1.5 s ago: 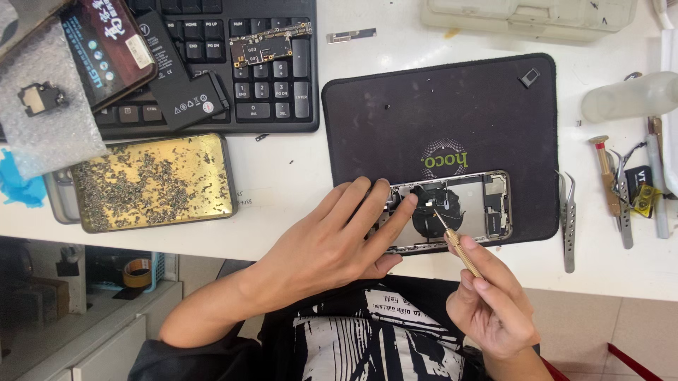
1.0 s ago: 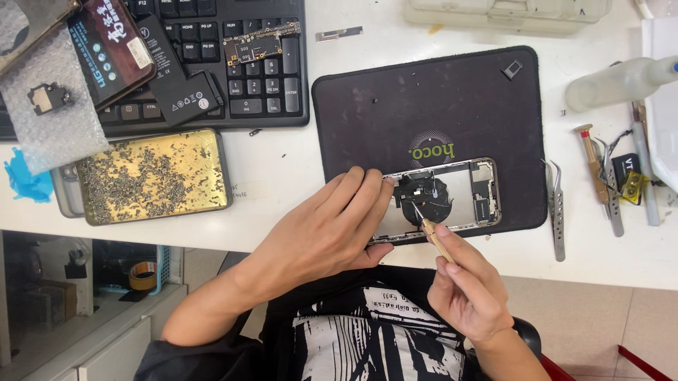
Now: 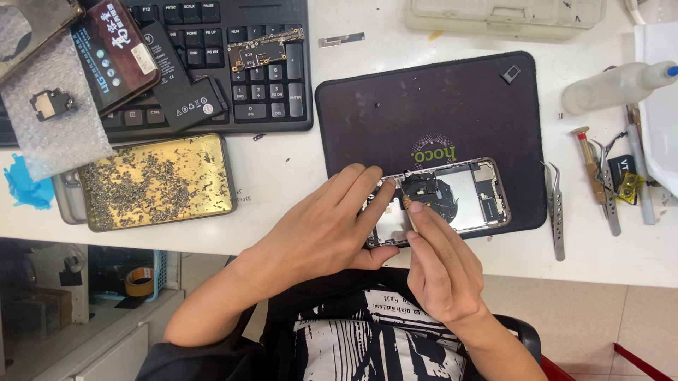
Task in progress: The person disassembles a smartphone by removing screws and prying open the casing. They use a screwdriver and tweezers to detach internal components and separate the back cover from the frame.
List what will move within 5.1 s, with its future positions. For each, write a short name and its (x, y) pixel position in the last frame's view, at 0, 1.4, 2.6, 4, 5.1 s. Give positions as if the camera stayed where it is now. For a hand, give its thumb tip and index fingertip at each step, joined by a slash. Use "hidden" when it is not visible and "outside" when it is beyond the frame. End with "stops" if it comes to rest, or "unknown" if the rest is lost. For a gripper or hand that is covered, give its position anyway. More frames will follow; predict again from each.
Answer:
right hand: (413, 228)/(417, 229) (413, 235)/(416, 217) (414, 234)/(410, 217) (411, 234)/(407, 210) (413, 234)/(409, 211)

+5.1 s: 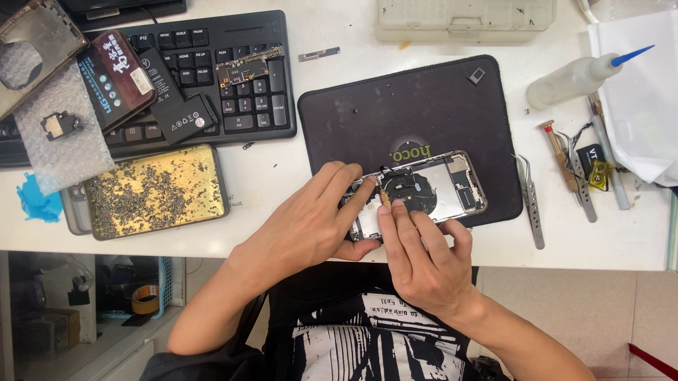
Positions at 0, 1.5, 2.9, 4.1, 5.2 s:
opened smartphone housing: (412, 197) (406, 202) (399, 207) (401, 207) (402, 200)
gold precision screwdriver: (391, 216) (475, 143) (428, 179) (436, 184) (396, 220)
left hand: (372, 248)/(366, 179) (379, 224)/(364, 174) (373, 207)/(366, 201) (375, 218)/(364, 179) (361, 246)/(352, 183)
right hand: (393, 228)/(386, 205) (479, 138)/(510, 93) (427, 178)/(456, 129) (433, 184)/(464, 144) (393, 231)/(402, 225)

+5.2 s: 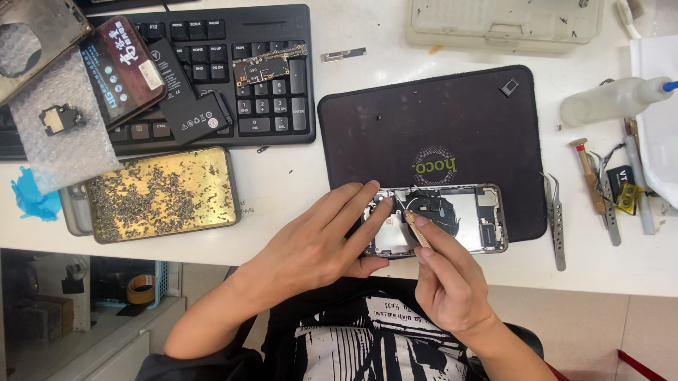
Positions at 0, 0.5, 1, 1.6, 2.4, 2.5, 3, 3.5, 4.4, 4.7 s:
gold precision screwdriver: (423, 238) (415, 233) (414, 232) (410, 230) (406, 233) (403, 233) (409, 242) (408, 238) (411, 230) (412, 227)
left hand: (385, 264)/(380, 199) (388, 258)/(377, 190) (390, 257)/(377, 191) (388, 260)/(377, 200) (385, 263)/(372, 206) (385, 263)/(372, 206) (386, 264)/(372, 208) (389, 262)/(375, 206) (397, 257)/(373, 206) (397, 258)/(374, 205)
right hand: (418, 248)/(431, 246) (413, 245)/(420, 236) (413, 240)/(418, 231) (402, 232)/(409, 224) (395, 242)/(404, 225) (397, 244)/(398, 227) (397, 242)/(402, 231) (398, 244)/(399, 228) (409, 255)/(406, 233) (407, 257)/(405, 232)

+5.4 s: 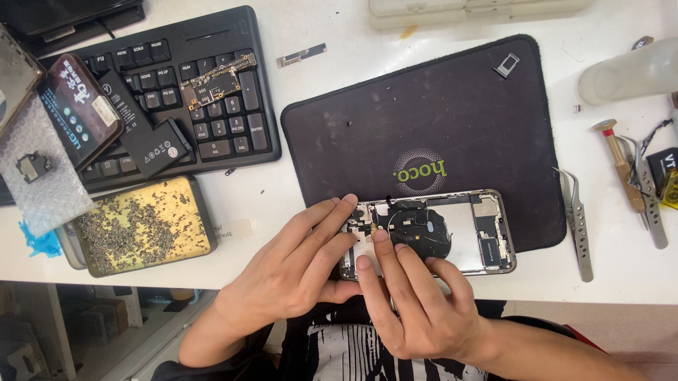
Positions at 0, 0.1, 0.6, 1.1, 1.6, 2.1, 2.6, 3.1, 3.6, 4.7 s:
gold precision screwdriver: (382, 257) (382, 258) (379, 258) (380, 255) (377, 252) (377, 255) (378, 258) (379, 258) (468, 289) (530, 274)
left hand: (367, 282)/(343, 230) (367, 283)/(343, 228) (366, 284)/(344, 226) (363, 287)/(342, 229) (363, 287)/(343, 226) (362, 284)/(342, 229) (363, 286)/(343, 229) (364, 286)/(343, 230) (359, 293)/(348, 210) (359, 295)/(354, 217)
right hand: (373, 267)/(366, 252) (374, 268)/(368, 252) (368, 269)/(367, 255) (362, 279)/(372, 244) (371, 275)/(362, 248) (376, 281)/(367, 247) (377, 275)/(368, 246) (377, 264)/(369, 247) (477, 310)/(493, 296) (545, 287)/(567, 281)

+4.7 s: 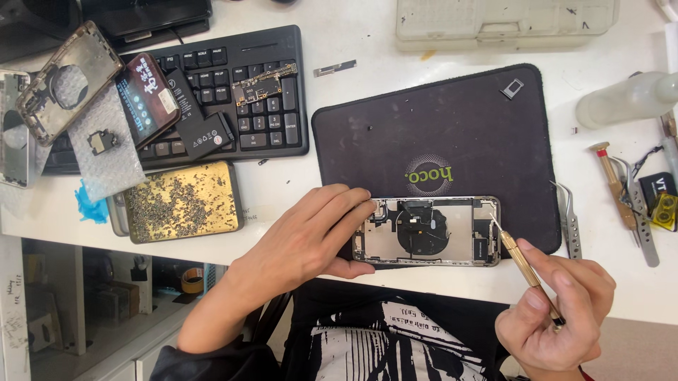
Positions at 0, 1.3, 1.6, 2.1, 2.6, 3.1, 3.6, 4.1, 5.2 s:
opened smartphone housing: (426, 231) (423, 231) (421, 235) (415, 234) (418, 229) (421, 230) (416, 228) (412, 235) (419, 247)
gold precision screwdriver: (524, 267) (556, 264) (570, 257) (559, 202) (444, 234) (436, 233) (441, 227) (449, 222) (450, 231)
left hand: (367, 274)/(369, 202) (366, 267)/(378, 219) (369, 273)/(371, 224) (367, 268)/(385, 216) (365, 264)/(386, 211) (365, 264)/(379, 214) (365, 263)/(377, 210) (366, 280)/(366, 191) (366, 284)/(372, 212)
right hand: (538, 280)/(557, 272) (578, 287)/(606, 264) (597, 280)/(623, 254) (536, 217)/(514, 169) (448, 239)/(424, 206) (436, 239)/(409, 204) (419, 219)/(420, 195) (429, 225)/(415, 200) (444, 224)/(423, 208)

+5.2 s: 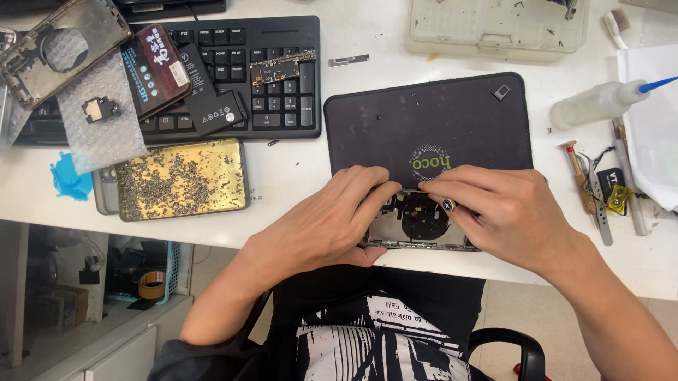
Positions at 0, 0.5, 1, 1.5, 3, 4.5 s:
opened smartphone housing: (427, 219) (428, 223) (429, 258) (417, 328) (429, 317) (427, 229)
gold precision screwdriver: (452, 205) (473, 215) (477, 262) (471, 348) (476, 339) (478, 229)
left hand: (376, 256)/(389, 185) (384, 261)/(390, 189) (385, 294)/(388, 216) (379, 369)/(377, 262) (379, 287)/(395, 254) (380, 252)/(375, 193)
right hand: (446, 201)/(430, 185) (446, 261)/(453, 183) (449, 288)/(468, 214) (426, 358)/(463, 291) (444, 341)/(482, 285) (441, 269)/(455, 208)

